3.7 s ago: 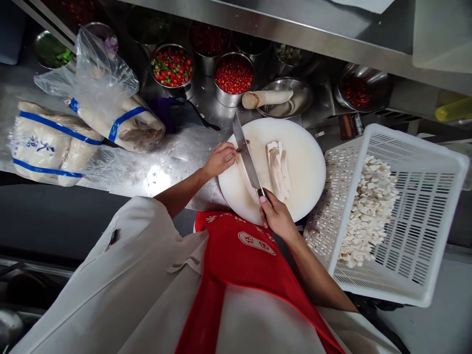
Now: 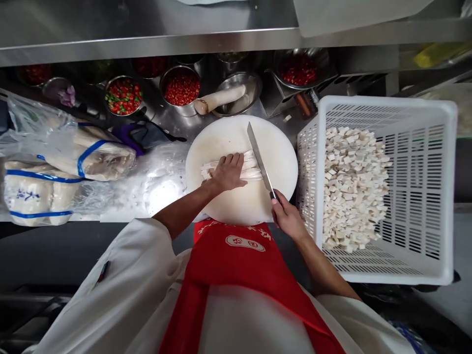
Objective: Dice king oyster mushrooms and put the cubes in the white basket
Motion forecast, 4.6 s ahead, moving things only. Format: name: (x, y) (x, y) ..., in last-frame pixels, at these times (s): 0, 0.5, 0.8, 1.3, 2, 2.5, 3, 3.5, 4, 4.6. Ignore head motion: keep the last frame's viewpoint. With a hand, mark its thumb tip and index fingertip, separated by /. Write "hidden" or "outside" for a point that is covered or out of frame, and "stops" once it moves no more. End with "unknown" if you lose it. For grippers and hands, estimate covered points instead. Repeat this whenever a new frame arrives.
steel cleaver with black handle: (260, 164) (259, 168) (263, 166) (260, 162) (256, 161) (245, 160) (238, 165) (242, 156) (249, 181) (243, 180)
left hand: (246, 183)/(244, 155) (247, 181)/(240, 156) (245, 182)/(236, 155) (243, 181)/(234, 156) (241, 180)/(232, 157) (239, 177)/(231, 158) (233, 175)/(226, 160) (232, 186)/(226, 159) (231, 183)/(234, 175) (227, 179)/(230, 176)
right hand: (274, 198)/(271, 189) (273, 203)/(270, 195) (279, 209)/(274, 199) (274, 203)/(268, 194) (270, 202)/(264, 194) (258, 193)/(256, 185) (254, 200)/(252, 191) (251, 188)/(251, 182) (256, 209)/(257, 213) (252, 209)/(253, 211)

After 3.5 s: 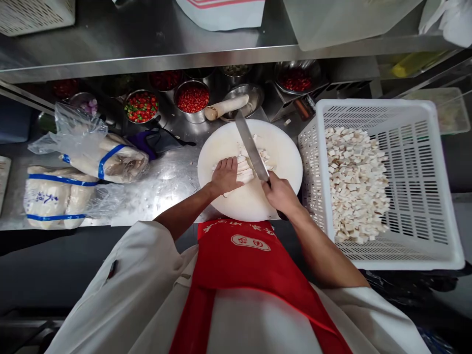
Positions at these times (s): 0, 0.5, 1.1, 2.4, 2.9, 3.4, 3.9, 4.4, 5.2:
steel cleaver with black handle: (253, 152) (260, 176) (255, 175) (238, 168) (238, 173) (237, 177) (237, 177) (232, 170) (228, 181)
left hand: (243, 183)/(236, 158) (242, 180)/(244, 172) (238, 176)/(240, 173) (231, 173)/(233, 174) (229, 174)/(230, 176) (226, 176)/(226, 177) (218, 171)/(218, 171) (215, 172)/(216, 173) (218, 186)/(218, 186)
right hand: (263, 181)/(262, 177) (268, 201)/(269, 205) (265, 200)/(266, 204) (251, 196)/(251, 197) (250, 199)/(250, 200) (249, 203)/(249, 205) (250, 206)/(251, 209) (243, 200)/(244, 201) (241, 211)/(241, 210)

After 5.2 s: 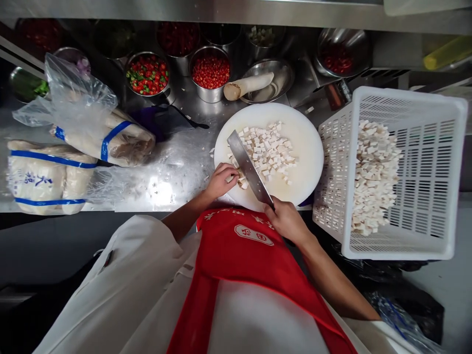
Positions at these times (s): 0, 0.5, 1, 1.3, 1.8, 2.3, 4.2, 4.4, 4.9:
steel cleaver with black handle: (251, 171) (249, 165) (274, 160) (261, 169) (305, 213) (280, 198) hidden (334, 215) (301, 168)
cut king oyster mushroom pieces: (265, 152) (265, 153) (266, 150) (270, 150) (260, 152) (265, 157) (265, 139) (258, 141) (266, 150)
left hand: (238, 176)/(239, 176) (239, 183)/(240, 181) (263, 172)/(262, 169) (286, 180)/(294, 158) (257, 141)/(254, 125) (260, 203)/(266, 178) (334, 132)/(324, 124) (252, 134)/(244, 123) (286, 141)/(293, 126)
right hand: (266, 204)/(263, 203) (261, 196)/(259, 196) (280, 210)/(272, 187) (277, 214)/(262, 195) (299, 261)/(298, 245) (269, 222)/(269, 223) unknown

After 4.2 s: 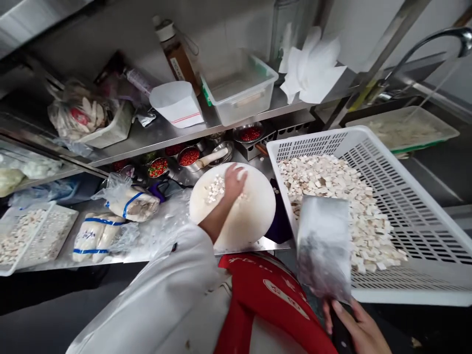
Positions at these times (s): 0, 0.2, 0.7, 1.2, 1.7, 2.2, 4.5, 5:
steel cleaver with black handle: hidden (277, 239) (246, 202) (230, 195) (317, 188) (381, 203) hidden (244, 220)
cut king oyster mushroom pieces: (222, 187) (229, 190) (235, 195) (231, 193) (302, 175) (316, 186) hidden hidden
left hand: (246, 173)/(244, 170) (211, 186)/(207, 180) (235, 185)/(239, 175) (232, 174)/(233, 171) (325, 147)/(323, 147) (330, 171)/(328, 169) (207, 232)/(206, 226) (212, 155)/(212, 153)

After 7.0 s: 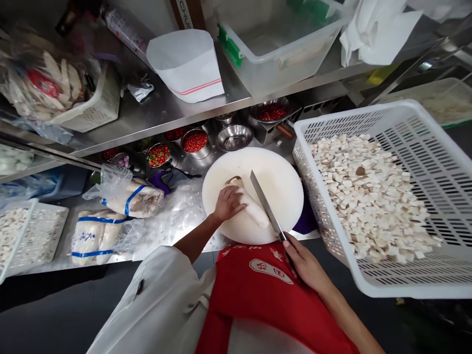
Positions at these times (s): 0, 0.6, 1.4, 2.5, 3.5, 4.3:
steel cleaver with black handle: (265, 205) (269, 191) (257, 191) (266, 206) (273, 210) (258, 195)
large king oyster mushroom: (249, 204) (253, 197) (256, 193) (257, 188) stops
left hand: (245, 205)/(242, 195) (252, 205)/(248, 190) (256, 196)/(252, 190) (255, 194)/(252, 192) (256, 194)/(254, 191) (253, 197)/(251, 191)
right hand: (284, 240)/(280, 232) (286, 223)/(282, 215) (281, 230)/(276, 218) (289, 237)/(281, 228) (296, 241)/(290, 238) (280, 232)/(274, 222)

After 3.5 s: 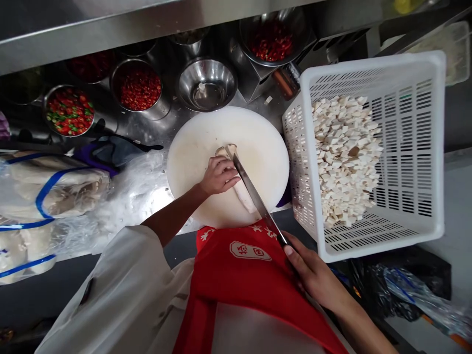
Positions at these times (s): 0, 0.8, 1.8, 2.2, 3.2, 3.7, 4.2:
steel cleaver with black handle: (258, 201) (244, 188) (229, 163) (254, 198) (293, 177) (283, 191) (246, 190)
large king oyster mushroom: (240, 182) (241, 175) (237, 175) (239, 178) (246, 176) (224, 192) (208, 186)
left hand: (238, 179)/(236, 175) (234, 183)/(232, 174) (238, 189)/(233, 172) (238, 190)/(233, 173) (229, 181)/(250, 171) (215, 194)/(223, 188) (221, 212)/(231, 205)
right hand: (284, 243)/(273, 229) (269, 238)/(260, 218) (246, 196)/(242, 189) (275, 246)/(268, 232) (306, 237)/(290, 212) (298, 238)/(285, 217) (267, 237)/(256, 217)

